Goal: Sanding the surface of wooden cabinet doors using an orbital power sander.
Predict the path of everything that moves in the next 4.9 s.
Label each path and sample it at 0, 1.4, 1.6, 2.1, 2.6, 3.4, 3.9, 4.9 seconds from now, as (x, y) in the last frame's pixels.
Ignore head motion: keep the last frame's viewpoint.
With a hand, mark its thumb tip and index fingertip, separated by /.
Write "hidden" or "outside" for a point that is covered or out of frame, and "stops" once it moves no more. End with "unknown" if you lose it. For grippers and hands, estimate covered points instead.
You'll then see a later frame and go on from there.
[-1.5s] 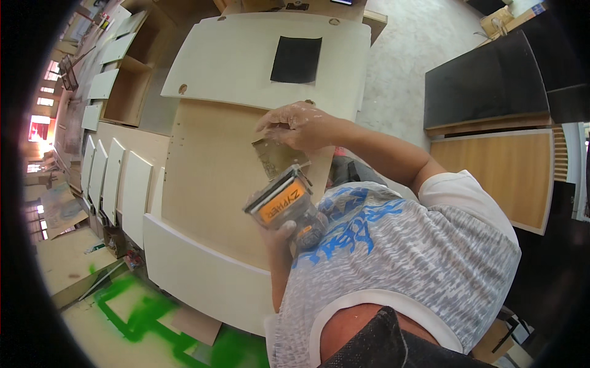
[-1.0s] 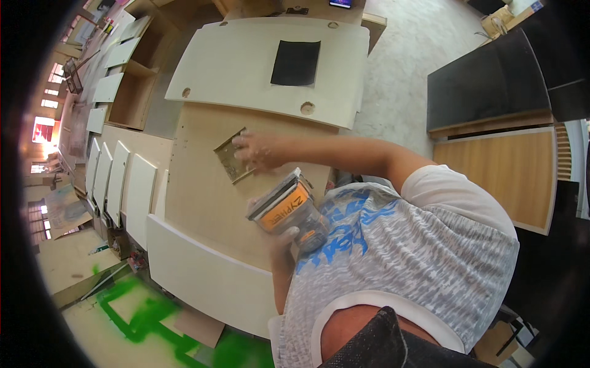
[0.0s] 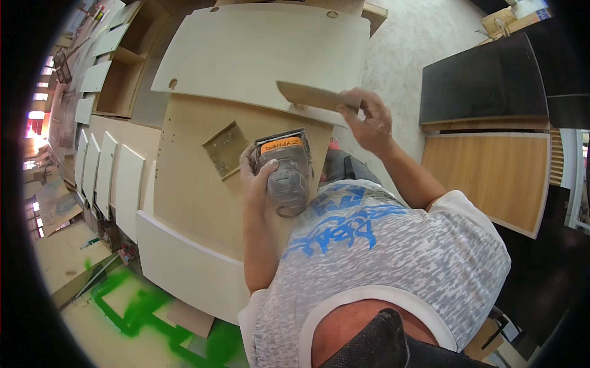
black sandpaper sheet with brown backing: (316, 97) (286, 102) (287, 97) (283, 97) (276, 104) stops
left hand: (277, 161)/(257, 145) (267, 136)/(261, 131) (262, 131)/(258, 130) (257, 133)/(255, 132) (255, 142)/(252, 144) (256, 141)/(255, 146) (254, 140)/(256, 147) (258, 154)/(257, 139)
right hand: (341, 109)/(345, 93) (308, 129)/(309, 119) (308, 127)/(310, 119) (309, 126)/(313, 120) (308, 127)/(312, 122) (305, 127)/(308, 124) (305, 125)/(313, 126) (305, 143)/(301, 137)

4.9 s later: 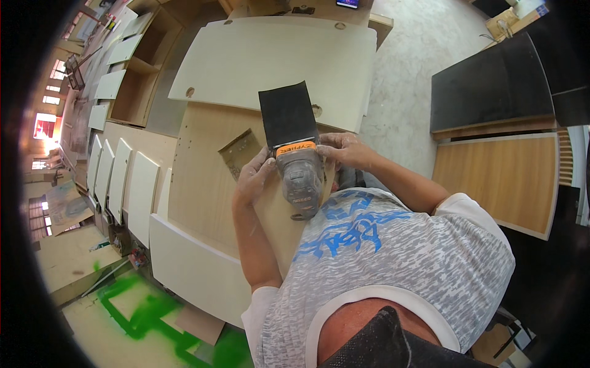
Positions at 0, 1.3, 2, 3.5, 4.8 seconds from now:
grey and orange power sander: (301, 177) (301, 177) (302, 175) (308, 195) (296, 181)
black sandpaper sheet with brown backing: (288, 114) (289, 114) (289, 112) (297, 125) (274, 139)
left hand: (272, 158)/(271, 145) (275, 165)/(271, 148) (269, 147)/(269, 149) (287, 208)/(311, 197) (262, 160)/(261, 166)
right hand: (318, 148)/(314, 143) (322, 156)/(314, 141) (323, 135)/(323, 133) (307, 142)/(302, 127) (299, 156)/(297, 144)

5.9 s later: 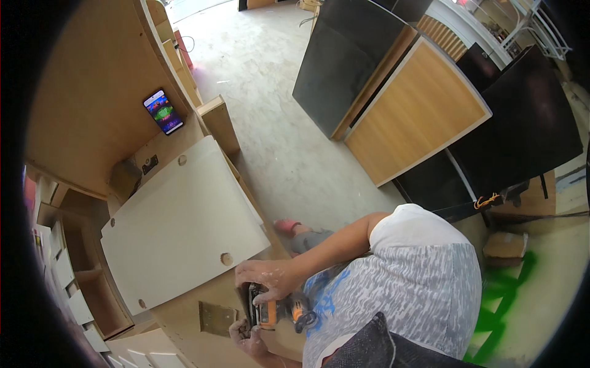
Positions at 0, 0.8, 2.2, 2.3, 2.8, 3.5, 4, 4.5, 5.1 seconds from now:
black sandpaper sheet with brown backing: (246, 302) (253, 300) (249, 295) (248, 295) (253, 297) (255, 300) (255, 303) (254, 304) (255, 311)
left hand: (258, 326)/(245, 320) (260, 315)/(245, 306) (249, 305)/(241, 298) (249, 305)/(241, 299) (257, 309)/(247, 304) (258, 316)/(251, 310) (256, 317)/(249, 311) (258, 317)/(250, 312) (274, 311)/(248, 311)
right hand: (258, 301)/(239, 287) (260, 290)/(249, 286) (255, 287)/(244, 286) (253, 287)/(244, 285) (254, 288)/(246, 289) (260, 283)/(250, 296) (258, 295)/(250, 297) (259, 298)/(252, 301) (259, 304)/(254, 302)

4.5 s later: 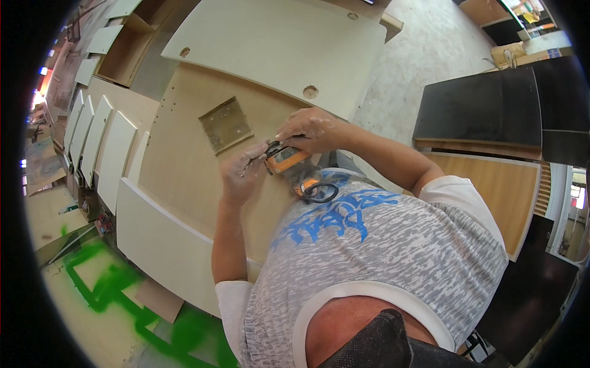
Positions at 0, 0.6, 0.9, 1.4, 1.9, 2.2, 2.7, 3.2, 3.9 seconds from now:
black sandpaper sheet with brown backing: (277, 145) (273, 149) (273, 148) (280, 143) (286, 138) (286, 139) (285, 141) (289, 140) (299, 135)
left hand: (263, 158)/(265, 147) (283, 168)/(271, 142) (288, 171)/(273, 142) (290, 177)/(278, 140) (289, 175)/(279, 139) (293, 171)/(285, 137) (287, 142)/(286, 134) (286, 144)/(286, 137) (291, 149)/(293, 136)
right hand: (289, 145)/(282, 141) (284, 148)/(282, 143) (286, 152)/(284, 144) (294, 143)/(287, 138) (304, 136)/(295, 132) (299, 141)/(293, 135) (300, 136)/(295, 133) (301, 142)/(288, 136) (307, 140)/(300, 133)

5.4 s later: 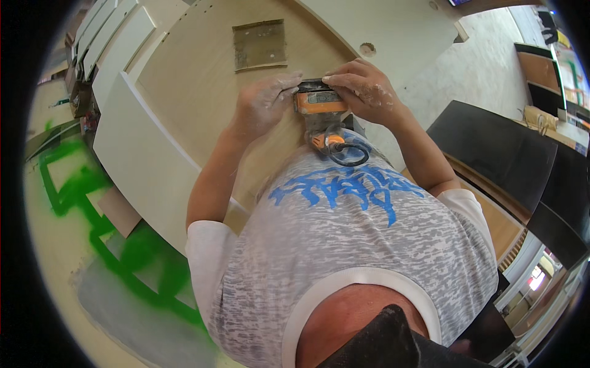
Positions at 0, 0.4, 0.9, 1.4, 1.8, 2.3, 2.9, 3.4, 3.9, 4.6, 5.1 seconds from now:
black sandpaper sheet with brown backing: (314, 85) (304, 86) (312, 87) (318, 87) (326, 84) (324, 87) (321, 85) (320, 88) (326, 84) (332, 86) (333, 86)
left hand: (291, 90)/(299, 80) (296, 88)/(301, 79) (303, 109)/(305, 86) (306, 123)/(305, 85) (308, 126)/(303, 89) (310, 130)/(303, 90) (307, 125)/(305, 85) (309, 121)/(318, 80) (311, 119)/(321, 76) (316, 120)/(331, 79) (315, 120)/(327, 77)
right hand: (336, 89)/(329, 82) (321, 91)/(320, 86) (327, 97)/(321, 89) (343, 94)/(328, 82) (431, 17)/(427, 3) (463, 14)/outside (334, 92)/(329, 79) (339, 90)/(332, 82) (349, 87)/(340, 81) (349, 94)/(337, 81) (351, 106)/(330, 74)

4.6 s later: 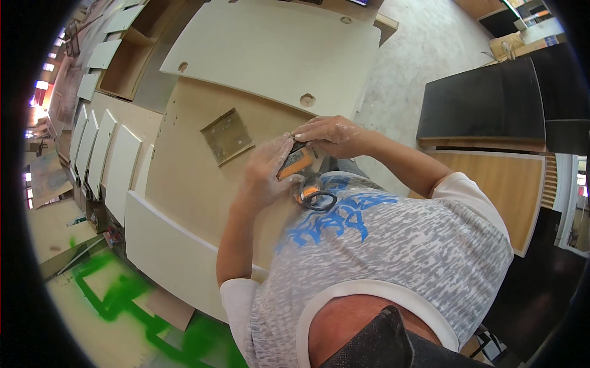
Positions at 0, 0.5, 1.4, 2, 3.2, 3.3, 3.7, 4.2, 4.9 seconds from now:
grey and orange power sander: (299, 168) (300, 168) (299, 172) (292, 169) (287, 170) (288, 173) (288, 183) (290, 160) (295, 174)
black sandpaper sheet with brown backing: (296, 145) (297, 145) (287, 149) (279, 149) (275, 153) (277, 156) (276, 163) (280, 140) (264, 157)
left hand: (297, 179)/(291, 141) (297, 179)/(288, 141) (270, 176)/(276, 151) (270, 182)/(265, 153) (276, 159)/(262, 147) (272, 163)/(258, 153) (270, 167)/(260, 156) (270, 140)/(267, 145) (299, 182)/(276, 157)
right hand: (313, 145)/(297, 139) (320, 153)/(290, 136) (316, 148)/(296, 136) (309, 147)/(285, 145) (357, 15)/(347, 3) (363, 11)/outside (364, 38)/(358, 25) (311, 200)/(302, 144) (328, 163)/(302, 187)

